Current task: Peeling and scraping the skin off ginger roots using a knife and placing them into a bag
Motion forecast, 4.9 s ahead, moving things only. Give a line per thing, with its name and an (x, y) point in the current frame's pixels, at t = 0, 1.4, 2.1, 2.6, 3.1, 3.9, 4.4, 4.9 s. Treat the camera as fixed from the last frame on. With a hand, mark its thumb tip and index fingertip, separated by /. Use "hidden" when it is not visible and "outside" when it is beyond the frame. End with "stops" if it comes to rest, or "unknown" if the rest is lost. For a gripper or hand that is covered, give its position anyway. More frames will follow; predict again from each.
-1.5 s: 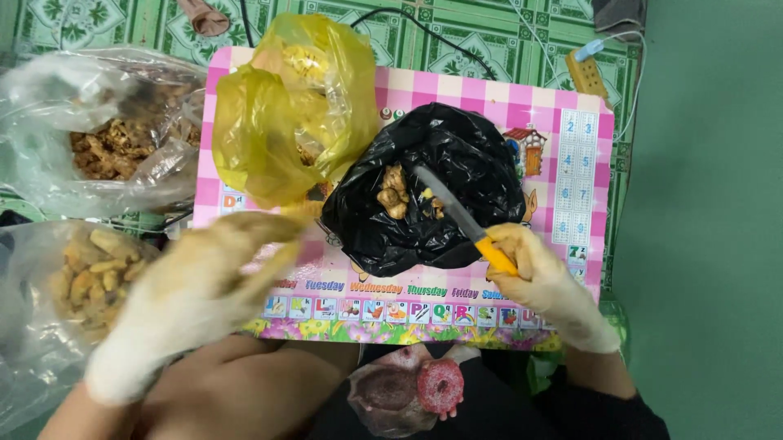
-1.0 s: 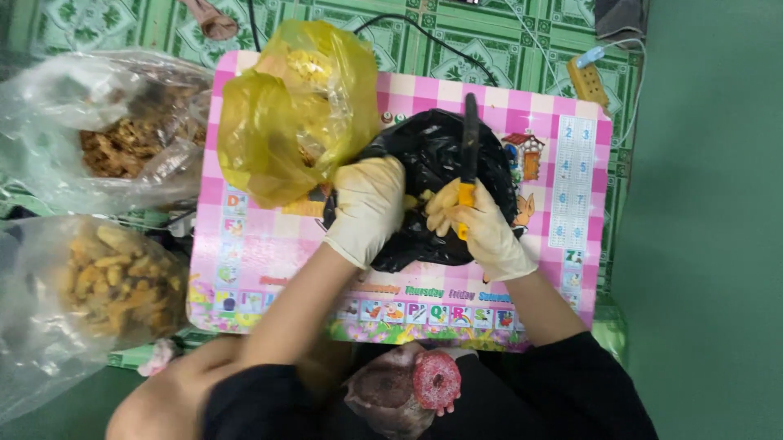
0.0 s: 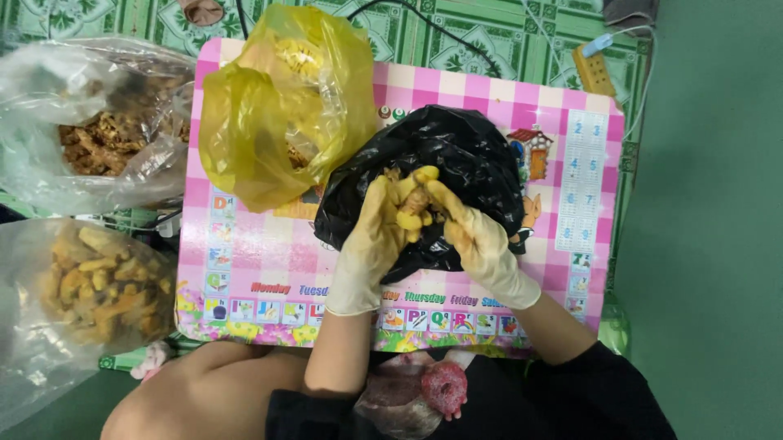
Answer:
knife with orange handle: hidden (411, 227) (411, 198) (476, 171) (442, 204) (414, 226) (416, 212) (439, 200)
knobby ginger root: (415, 202) (418, 218) (411, 215) (458, 177) (433, 202) (420, 200) (421, 191) (414, 197)
left hand: (376, 180)/(428, 174) (369, 204)/(432, 205) (428, 219)/(429, 186) (466, 193)/(481, 158) (425, 197)/(456, 176) (424, 172)/(434, 204) (418, 163)/(437, 198) (411, 156)/(413, 203)
right hand: (449, 230)/(442, 191) (434, 247)/(434, 198) (435, 229)/(432, 199) (477, 186)/(477, 159) (455, 226)/(448, 172) (438, 247)/(427, 194) (436, 234)/(433, 196) (456, 220)/(447, 192)

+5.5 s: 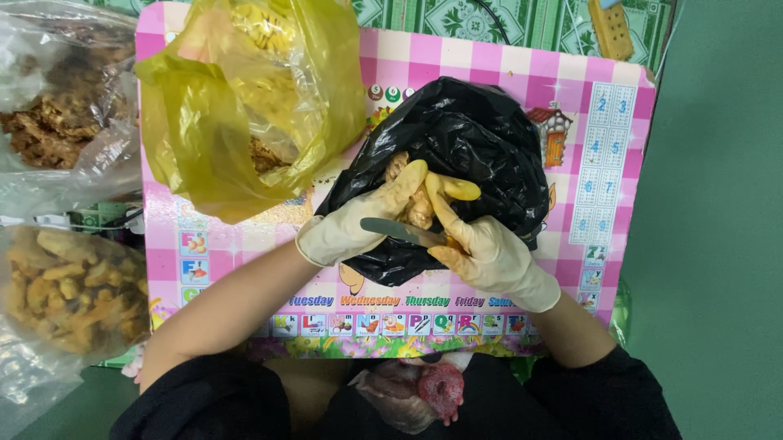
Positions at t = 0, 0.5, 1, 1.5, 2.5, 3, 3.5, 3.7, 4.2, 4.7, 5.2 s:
knife with orange handle: (410, 233) (406, 232) (439, 202) (425, 194) (404, 249) (399, 244) (415, 214) (434, 204) (434, 210) (418, 206) (455, 201)
knobby ginger root: (420, 208) (418, 209) (410, 206) (405, 205) (412, 223) (418, 224) (423, 214) (426, 208) (427, 215) (421, 209) (429, 190)
left hand: (417, 167)/(451, 187) (408, 171)/(452, 195) (392, 151)/(422, 207) (398, 158)/(446, 175) (421, 208)/(453, 197) (427, 239)/(443, 219) (417, 191)/(451, 188) (431, 220)/(449, 198) (451, 241)/(443, 207) (434, 234)/(433, 180) (442, 222)/(436, 135)
right hand: (441, 256)/(434, 195) (434, 244)/(428, 204) (460, 232)/(444, 193) (467, 225)/(442, 203) (435, 261)/(417, 222) (431, 257)/(428, 221) (448, 240)/(438, 203) (453, 237)/(438, 187) (458, 237)/(438, 214) (449, 240)/(440, 203) (466, 225)/(456, 189)

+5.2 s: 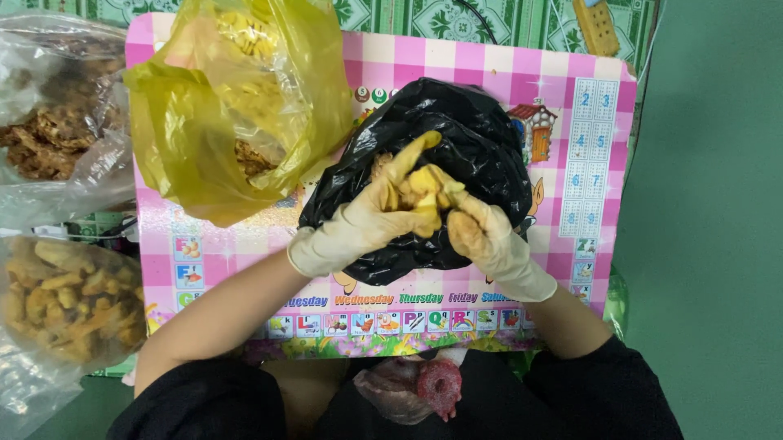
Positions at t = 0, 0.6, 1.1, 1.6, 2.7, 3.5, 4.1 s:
knife with orange handle: (448, 199) (453, 195) (488, 162) (436, 169) (447, 222) (417, 203) (456, 183)
knobby ginger root: (421, 189) (397, 182) (419, 177) (417, 184) (419, 215) (410, 213) (418, 208)
left hand: (434, 221)/(427, 134) (415, 198)/(399, 142) (441, 192)/(425, 143) (438, 203)/(430, 154) (427, 261)/(432, 194) (444, 239)/(433, 201) (447, 242)/(440, 182)
right hand: (459, 223)/(448, 187) (475, 192)/(490, 254) (491, 171)/(475, 163) (457, 215)/(451, 175) (460, 244)/(453, 197) (448, 229)/(443, 197) (465, 215)/(452, 166)

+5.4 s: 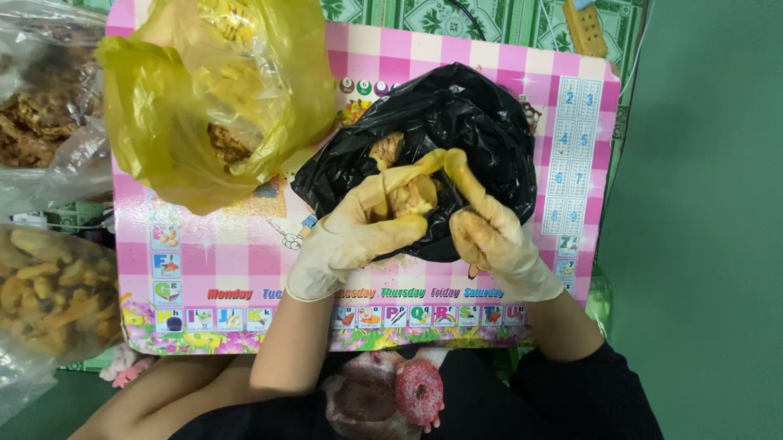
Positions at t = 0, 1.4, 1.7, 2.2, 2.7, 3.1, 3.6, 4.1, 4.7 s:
knife with orange handle: (454, 186) (427, 226) (420, 227) (404, 194) (438, 192) (428, 204) (442, 197) (417, 221) (440, 226)
knobby ginger root: (414, 197) (421, 211) (422, 210) (418, 200) (428, 207) (424, 218) (410, 204) (417, 210) (421, 223)
left hand: (425, 234)/(434, 163) (439, 265)/(451, 181) (443, 257)/(450, 185) (439, 235)/(437, 214) (447, 245)/(434, 194) (457, 245)/(419, 209) (438, 226)/(412, 189) (420, 230)/(425, 178) (440, 248)/(429, 188)
right hand: (461, 222)/(451, 167) (450, 256)/(441, 192) (448, 249)/(442, 197) (438, 224)/(435, 184) (445, 233)/(435, 189) (449, 237)/(433, 240) (443, 222)/(446, 165) (439, 247)/(436, 192) (440, 248)/(449, 241)

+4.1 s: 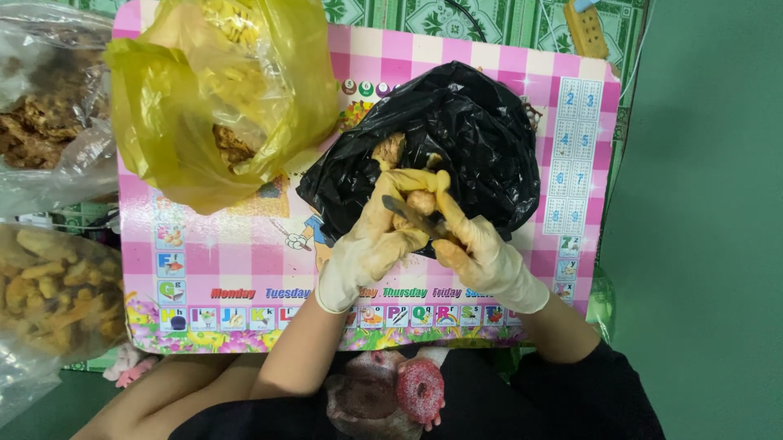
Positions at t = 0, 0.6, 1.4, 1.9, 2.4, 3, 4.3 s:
knife with orange handle: (418, 220) (441, 225) (437, 206) (417, 201) (415, 206) (413, 188) (443, 190)
knobby ginger root: (418, 209) (422, 222) (418, 207) (417, 212) (415, 209) (416, 212) (414, 182)
left hand: (421, 229)/(426, 176) (442, 246)/(431, 186) (441, 224)/(421, 194) (434, 230)/(425, 169) (432, 230)/(422, 195) (433, 228)/(422, 189) (395, 164)/(401, 146)
right hand: (440, 245)/(438, 191) (441, 247)/(450, 239) (444, 224)/(432, 187) (441, 233)/(434, 187) (438, 242)/(432, 188) (439, 228)/(431, 190) (447, 210)/(438, 164)

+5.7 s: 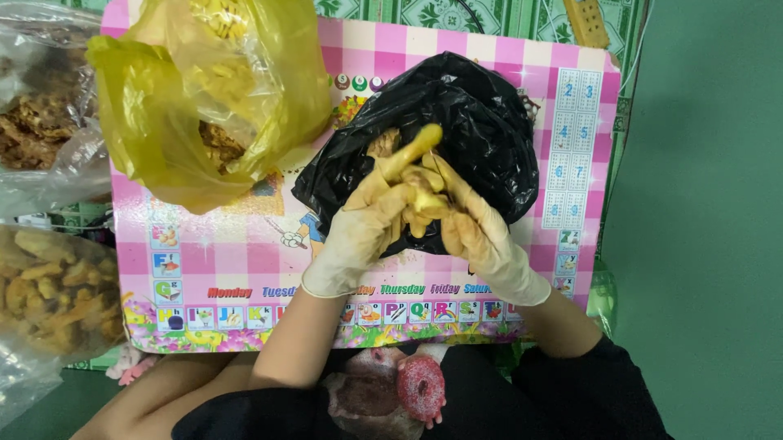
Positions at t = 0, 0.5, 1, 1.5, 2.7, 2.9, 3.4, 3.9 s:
knife with orange handle: (445, 186) (424, 215) (456, 167) (461, 172) (428, 168) (434, 164) (429, 171) (425, 180)
knobby ginger root: (423, 193) (426, 192) (429, 181) (420, 170) stops
left hand: (412, 189)/(422, 153) (427, 180)/(406, 168) (428, 190)/(406, 171) (408, 172)/(412, 147) (415, 161)/(408, 151) (418, 157)/(410, 147) (414, 157)/(409, 150) (414, 162)/(408, 152)
right hand: (454, 214)/(439, 159) (443, 236)/(464, 170) (464, 208)/(470, 145) (464, 207)/(453, 189) (445, 194)/(446, 199) stops

